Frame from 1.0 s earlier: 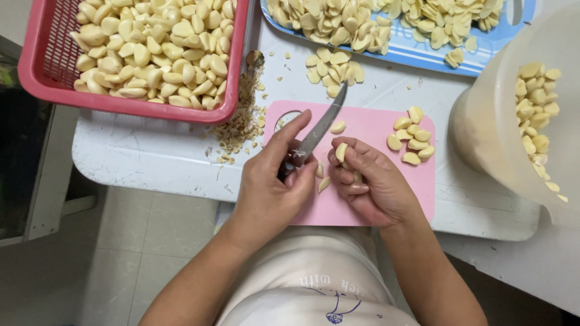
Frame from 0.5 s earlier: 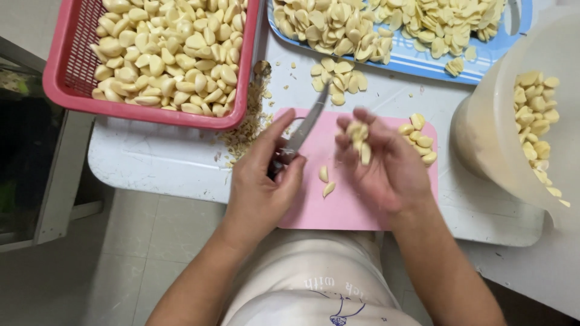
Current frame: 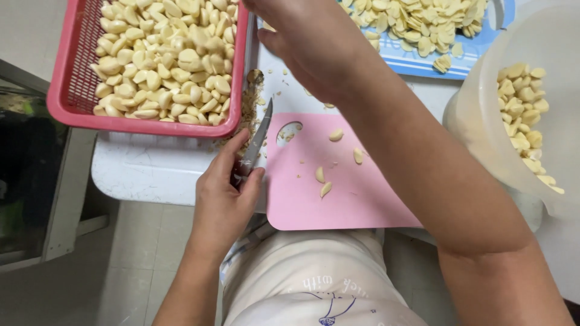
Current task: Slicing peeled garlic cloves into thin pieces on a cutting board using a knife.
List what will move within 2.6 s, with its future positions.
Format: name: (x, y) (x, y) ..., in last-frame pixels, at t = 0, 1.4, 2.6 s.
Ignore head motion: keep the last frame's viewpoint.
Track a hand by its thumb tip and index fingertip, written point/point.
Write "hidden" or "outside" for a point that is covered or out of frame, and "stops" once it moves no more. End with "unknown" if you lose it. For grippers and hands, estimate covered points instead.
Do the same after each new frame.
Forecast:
small curved knife: (255, 146) (281, 149) (344, 157)
peeled garlic clove: (336, 135) (345, 140) (337, 152)
left hand: (257, 172)/(246, 132) (277, 171)/(272, 132) (309, 179)/(326, 152)

